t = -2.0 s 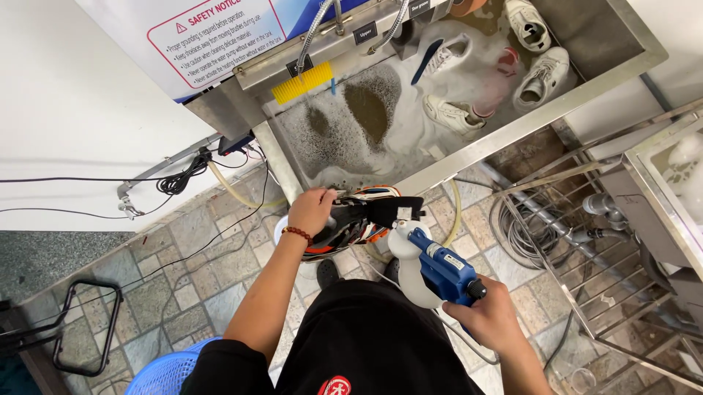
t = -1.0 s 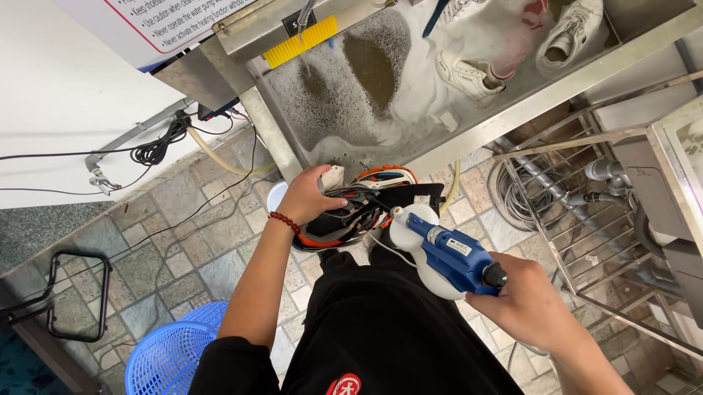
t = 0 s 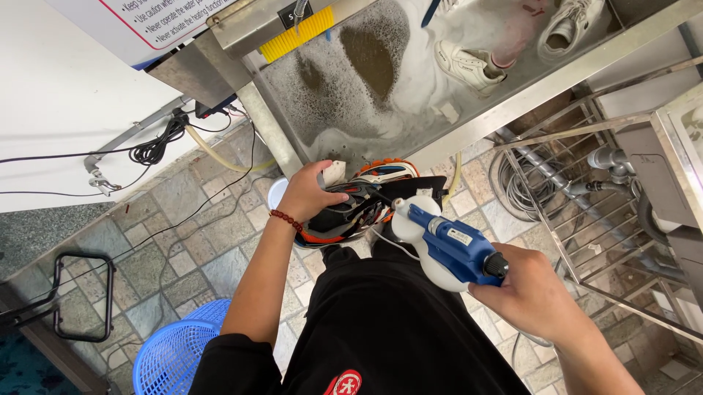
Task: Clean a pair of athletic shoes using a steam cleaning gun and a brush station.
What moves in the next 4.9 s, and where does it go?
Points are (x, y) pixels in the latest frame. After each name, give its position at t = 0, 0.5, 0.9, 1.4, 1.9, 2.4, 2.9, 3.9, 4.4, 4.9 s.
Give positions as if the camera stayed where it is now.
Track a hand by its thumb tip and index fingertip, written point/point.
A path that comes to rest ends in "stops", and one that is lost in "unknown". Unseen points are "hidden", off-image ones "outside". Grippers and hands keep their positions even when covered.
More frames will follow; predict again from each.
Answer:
orange, grey and blue athletic shoe: (356, 205) (354, 206) (347, 210) (344, 214) (348, 212) (349, 212) (349, 213) (349, 205) (358, 204) (366, 206)
blue and white cleaning spray gun: (455, 247) (460, 233) (456, 227) (448, 235) (442, 238) (435, 239) (433, 242) (441, 248) (434, 250) (436, 253)
left hand: (345, 199)/(329, 163) (330, 185)/(330, 165) (321, 185)/(309, 166) (316, 187)/(299, 172) (324, 186)/(306, 170) (326, 184)/(309, 170) (327, 184)/(311, 170) (315, 181)/(326, 179) (335, 189)/(336, 170) (344, 191)/(329, 159)
right hand: (471, 287)/(480, 261) (474, 275)/(491, 257) (473, 269)/(486, 251) (470, 275)/(470, 250) (462, 278)/(461, 250) (454, 281)/(460, 257) (453, 282)/(459, 261) (455, 290)/(466, 271) (445, 293)/(452, 270) (450, 296)/(457, 272)

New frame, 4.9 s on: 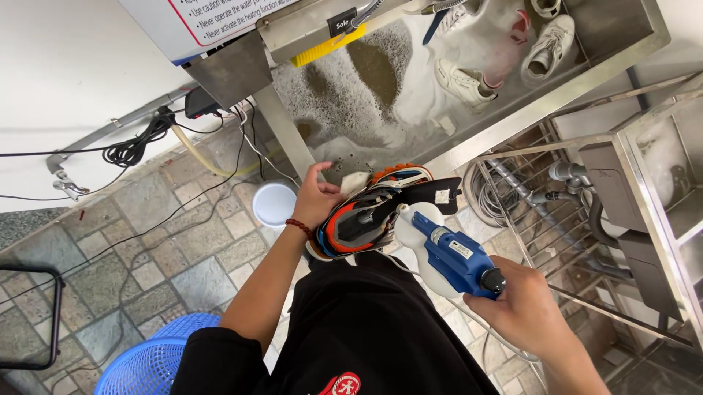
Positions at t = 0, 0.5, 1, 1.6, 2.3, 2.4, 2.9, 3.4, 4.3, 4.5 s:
orange, grey and blue athletic shoe: (368, 214) (372, 213) (370, 212) (364, 215) (348, 188) (348, 185) (347, 177) stops
blue and white cleaning spray gun: (455, 258) (446, 253) (434, 253) (448, 244) (444, 253) (437, 254) (450, 264) (453, 266) (449, 274) (452, 267)
left hand: (347, 198)/(331, 167) (347, 190)/(332, 180) (344, 190)/(331, 183) (348, 193)/(340, 186) (324, 173)/(325, 164) (321, 170)/(323, 160) (333, 166)/(320, 142) (321, 160)/(308, 169) stops
right hand: (471, 299)/(474, 276) (462, 295)/(468, 271) (451, 289)/(465, 270) (463, 286)/(468, 262) (451, 291)/(455, 267) (445, 290)/(452, 269) (460, 298)/(460, 274) (463, 298)/(462, 275) (463, 309)/(461, 283) (464, 301)/(464, 275)

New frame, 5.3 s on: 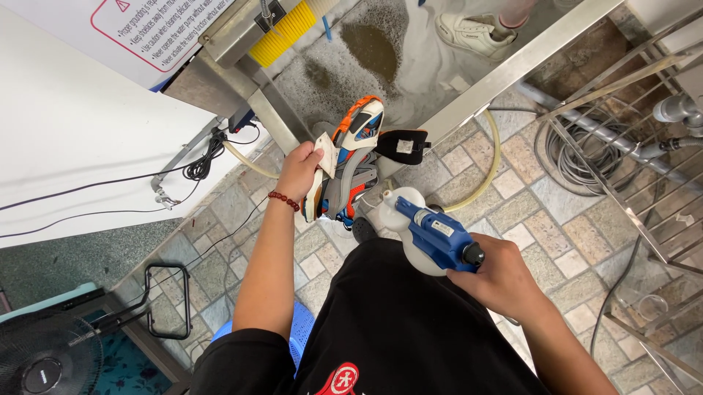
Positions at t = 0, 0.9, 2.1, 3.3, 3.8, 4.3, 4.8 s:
blue and white cleaning spray gun: (438, 236) (434, 246) (435, 228) (427, 224) (423, 223) (421, 217) (430, 234)
right hand: (448, 274)/(456, 257) (450, 284)/(455, 262) (446, 265)/(449, 239) (440, 261)/(446, 236) (435, 259)/(442, 236) (430, 255)/(435, 228) (440, 268)/(444, 244)

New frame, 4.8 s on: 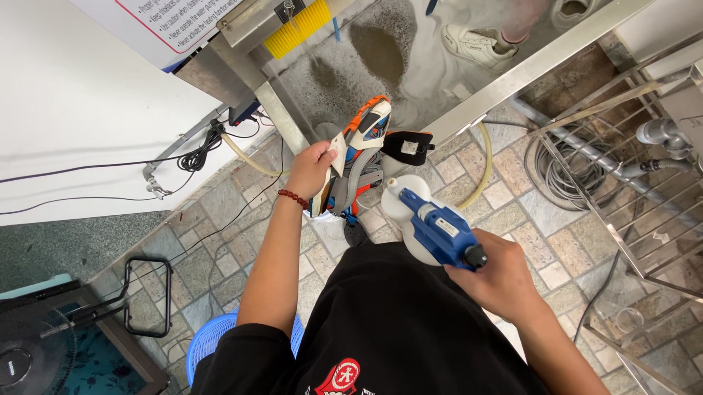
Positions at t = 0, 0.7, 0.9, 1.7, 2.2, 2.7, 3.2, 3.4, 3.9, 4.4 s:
blue and white cleaning spray gun: (442, 233) (458, 259) (459, 256) (451, 247) (445, 249) (443, 249) (441, 251) (442, 248) (438, 249) (438, 243)
right hand: (451, 267)/(455, 244) (468, 294)/(473, 259) (467, 291)/(472, 256) (462, 284)/(467, 252) (457, 284)/(461, 259) (458, 284)/(461, 259) (460, 287)/(461, 261) (459, 284)/(462, 260) (459, 285)/(462, 260) (455, 280)/(461, 258)

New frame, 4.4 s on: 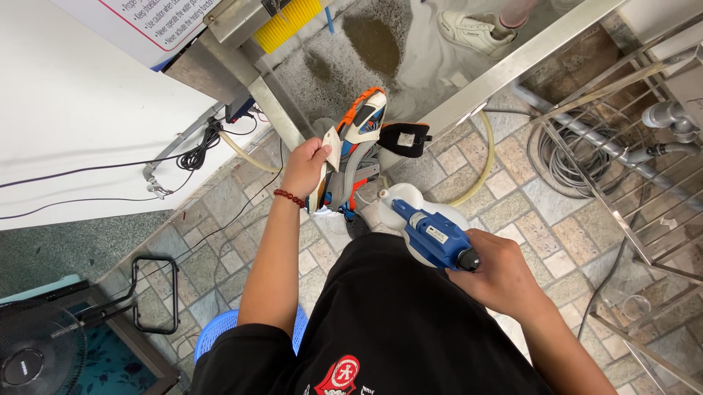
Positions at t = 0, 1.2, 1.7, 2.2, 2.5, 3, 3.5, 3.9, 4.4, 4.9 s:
left hand: (329, 147)/(326, 155) (345, 154)/(339, 155) stops

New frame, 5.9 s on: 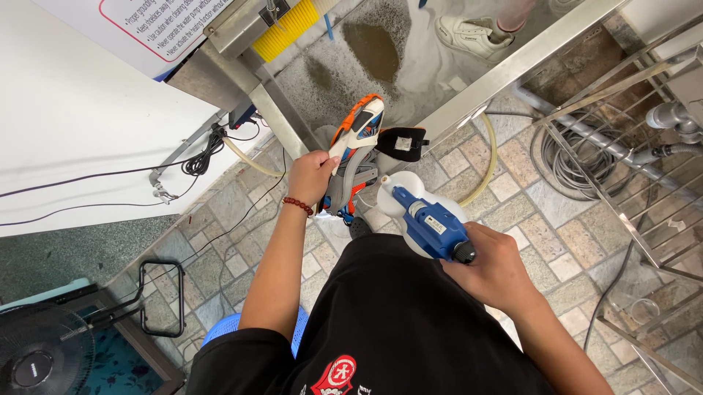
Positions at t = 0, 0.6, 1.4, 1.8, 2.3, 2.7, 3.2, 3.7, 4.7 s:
blue and white cleaning spray gun: (433, 228) (438, 235) (439, 230) (437, 226) (432, 239) (431, 237) (428, 245) stops
right hand: (445, 263)/(452, 237) (448, 270)/(452, 238) (449, 265)/(456, 241) (446, 261)/(454, 237) (449, 274)/(455, 251) (448, 273)/(454, 251) (451, 278)/(459, 263) (451, 277)/(459, 259) (448, 275)/(459, 264)

